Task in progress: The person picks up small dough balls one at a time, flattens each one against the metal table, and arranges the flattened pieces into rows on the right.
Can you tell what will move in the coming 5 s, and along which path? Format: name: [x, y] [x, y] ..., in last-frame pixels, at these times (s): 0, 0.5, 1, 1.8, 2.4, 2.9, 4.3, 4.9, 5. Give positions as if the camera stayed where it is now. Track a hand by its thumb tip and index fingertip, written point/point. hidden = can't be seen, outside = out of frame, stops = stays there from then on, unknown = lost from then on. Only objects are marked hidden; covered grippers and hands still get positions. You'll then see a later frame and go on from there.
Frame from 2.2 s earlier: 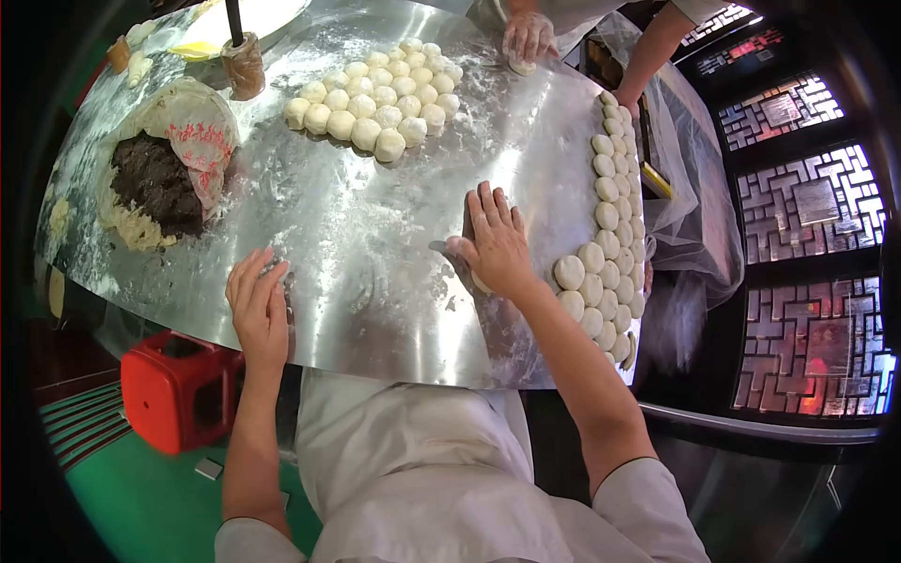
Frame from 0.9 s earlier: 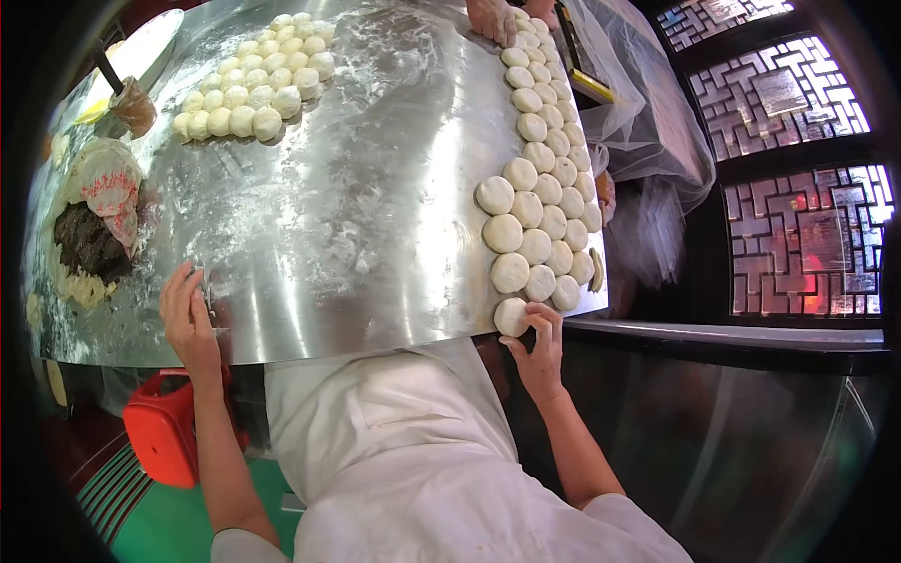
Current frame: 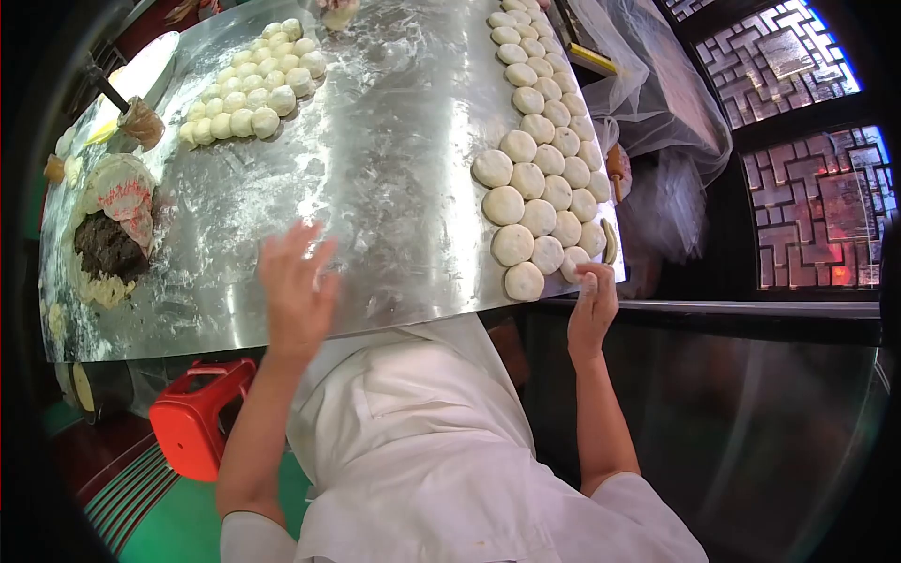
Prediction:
small dough ball: [265, 122] [265, 122] [265, 122] [261, 124] [359, 190] hidden [502, 108] hidden hidden
left hand: [328, 275]/[331, 238] [399, 280]/[400, 221] [218, 278]/[201, 247] [206, 288]/[201, 265] [205, 289]/[201, 266] [203, 289]/[201, 267] [208, 289]/[208, 267] stops
right hand: [591, 273]/[580, 268] [552, 313]/[543, 312] [442, 225]/[447, 175] [259, 141]/[254, 110] [344, 207]/[344, 174] [312, 170]/[321, 128] [521, 121]/[513, 107] [456, 84]/[437, 79] [397, 87]/[383, 73]

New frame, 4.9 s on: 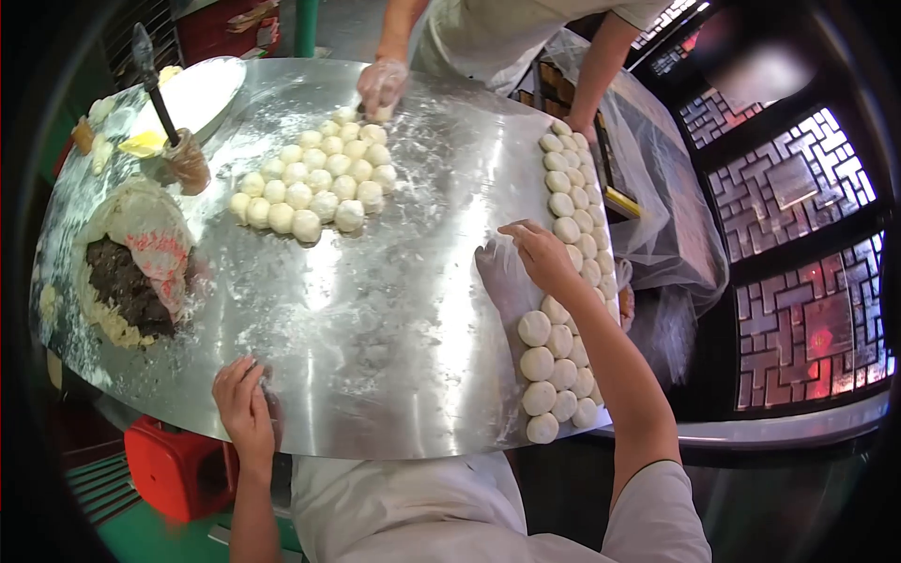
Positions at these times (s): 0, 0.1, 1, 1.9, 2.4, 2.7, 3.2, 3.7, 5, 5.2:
small dough ball: [369, 196] [369, 196] [441, 280] [438, 298] [431, 335] [427, 359] [533, 291] hidden [532, 293] [532, 293]
small dough ball: [349, 215] [349, 215] [349, 215] [349, 215] [349, 215] [349, 215] [349, 215] [349, 215] [417, 317] [427, 308]
right hand: [519, 243]/[501, 233] [466, 236]/[455, 216] [427, 293]/[442, 265] [429, 267]/[443, 235] [383, 320]/[391, 284] [428, 359]/[431, 324] [555, 280]/[541, 267] [456, 261]/[446, 246] [384, 279]/[400, 234] [416, 286]/[427, 249]

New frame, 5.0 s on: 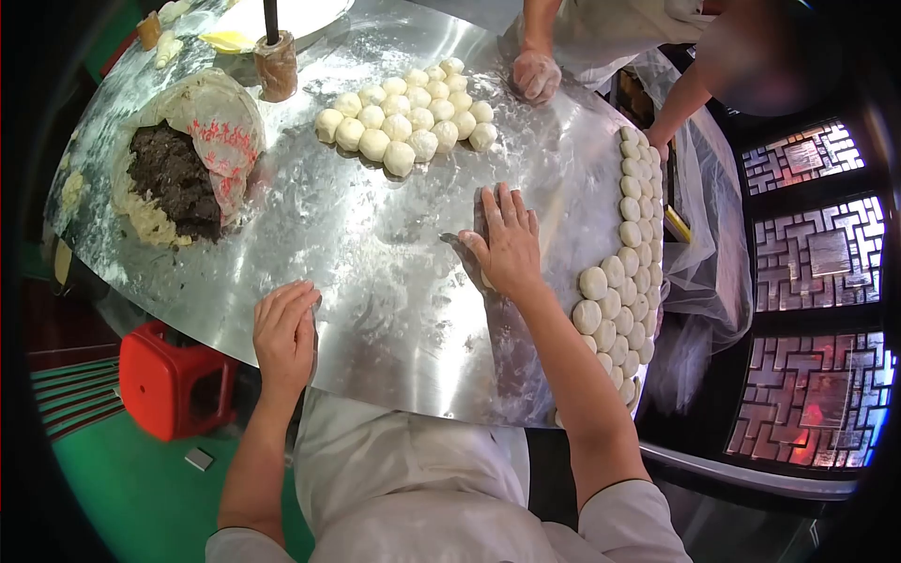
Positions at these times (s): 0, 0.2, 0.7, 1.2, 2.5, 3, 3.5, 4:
small dough ball: [489, 277] [499, 271] [516, 282] [534, 295] [616, 240] stops
small dough ball: [483, 137] [483, 137] [483, 137] [483, 137] [481, 134] [457, 257] [605, 286] [565, 336]
left hand: [304, 311]/[314, 296] [303, 310]/[313, 295] [304, 313]/[314, 298] [304, 314]/[316, 296] [307, 313]/[315, 295] [312, 315]/[319, 298] [518, 434]/[546, 397] [429, 248]/[420, 206]
right hand: [464, 232]/[489, 193] [492, 247]/[510, 214] [435, 291]/[462, 244] [536, 304]/[551, 278] [470, 144]/[485, 120] [446, 282]/[451, 251] [603, 283]/[594, 262] [555, 325]/[556, 318]

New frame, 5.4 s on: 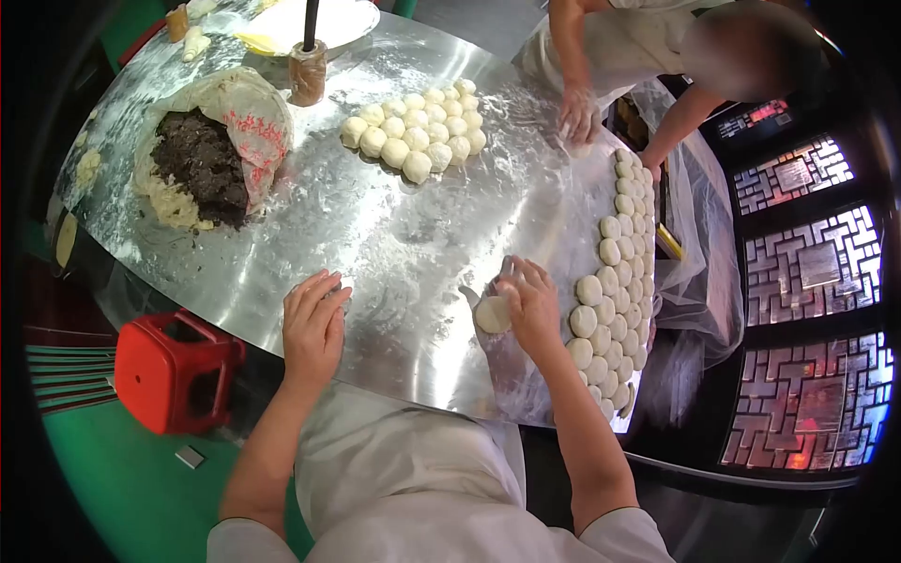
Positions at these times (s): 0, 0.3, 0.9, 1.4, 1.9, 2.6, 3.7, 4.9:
small dough ball: [493, 314] [481, 365] [494, 383] [546, 381] [547, 403] stops
small dough ball: [417, 166] [417, 166] [417, 166] [417, 166] [417, 166] [417, 166] [497, 298] hidden
right hand: [498, 293]/[511, 263] [484, 373]/[499, 351] [487, 400]/[501, 379] [528, 399]/[551, 357] [582, 396]/[604, 362] [386, 265]/[397, 210] [483, 303]/[499, 279] [452, 303]/[464, 277]

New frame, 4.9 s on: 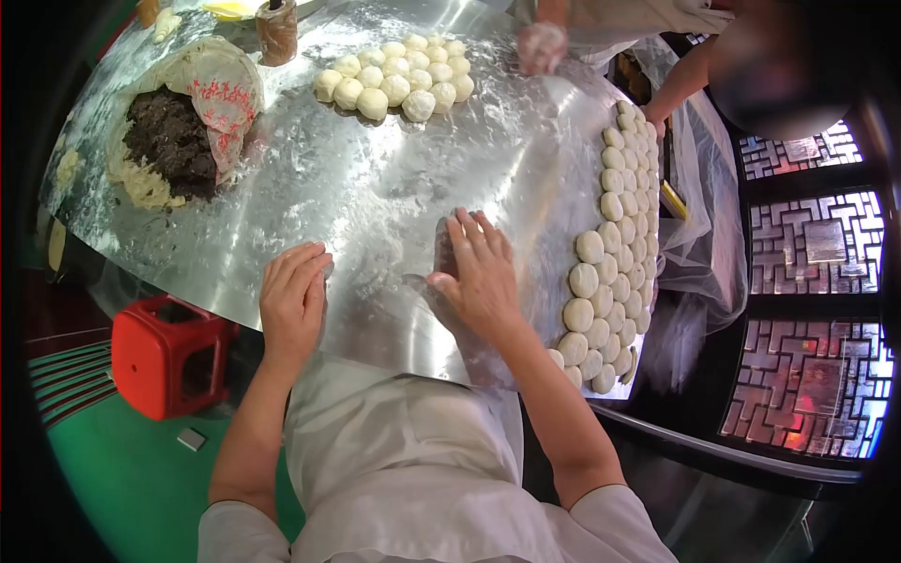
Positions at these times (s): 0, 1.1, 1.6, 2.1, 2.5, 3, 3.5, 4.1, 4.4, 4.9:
small dough ball: [442, 96] [442, 96] [442, 96] [440, 96] [485, 197] [474, 241] [476, 258] [466, 293] [461, 311] [567, 290]
right hand: [439, 262]/[451, 233] [576, 322]/[553, 312] [518, 322]/[538, 272] [441, 116]/[447, 80] [481, 216]/[482, 185] [463, 259]/[473, 242] [454, 224]/[476, 179] [419, 268]/[443, 220] [467, 317]/[480, 285] [576, 290]/[560, 270]

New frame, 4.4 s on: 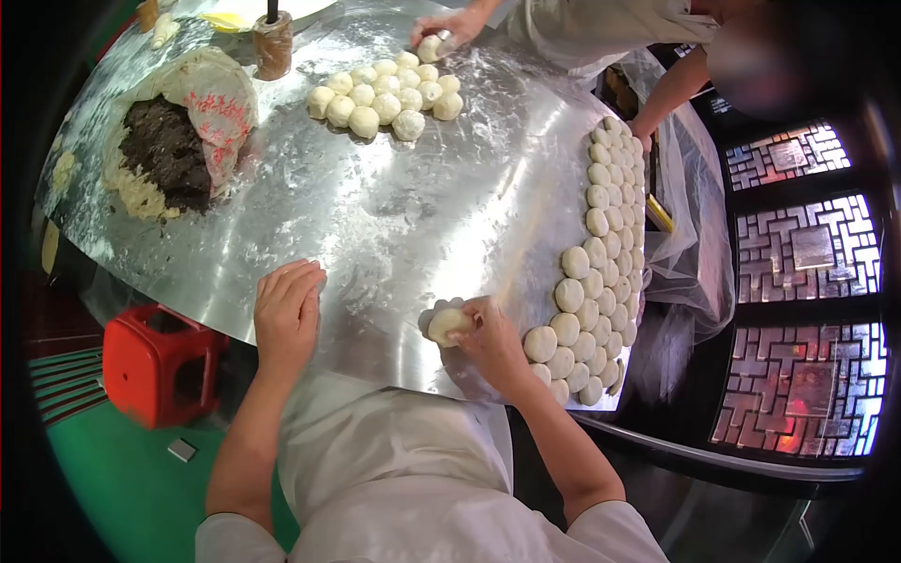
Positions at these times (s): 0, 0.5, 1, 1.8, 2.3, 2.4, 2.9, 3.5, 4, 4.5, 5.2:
small dough ball: [449, 327] [546, 304] stops
small dough ball: [408, 125] [408, 125] [408, 125] [457, 253] [458, 263] [460, 262] [456, 285] [444, 315] [553, 267] stops
small dough ball: [448, 106] [448, 106] [448, 106] [448, 106] [448, 106] [448, 106] [448, 106] [448, 106] [448, 106] [448, 106] [479, 109]
right hand: [455, 332]/[467, 301] [561, 305]/[545, 286] [545, 259]/[532, 237] [451, 276]/[448, 241] [444, 259]/[456, 235] [450, 236]/[467, 199] [452, 300]/[459, 274] [438, 303]/[455, 258] [569, 275]/[562, 259] [561, 250]/[543, 247] [469, 112]/[484, 101]

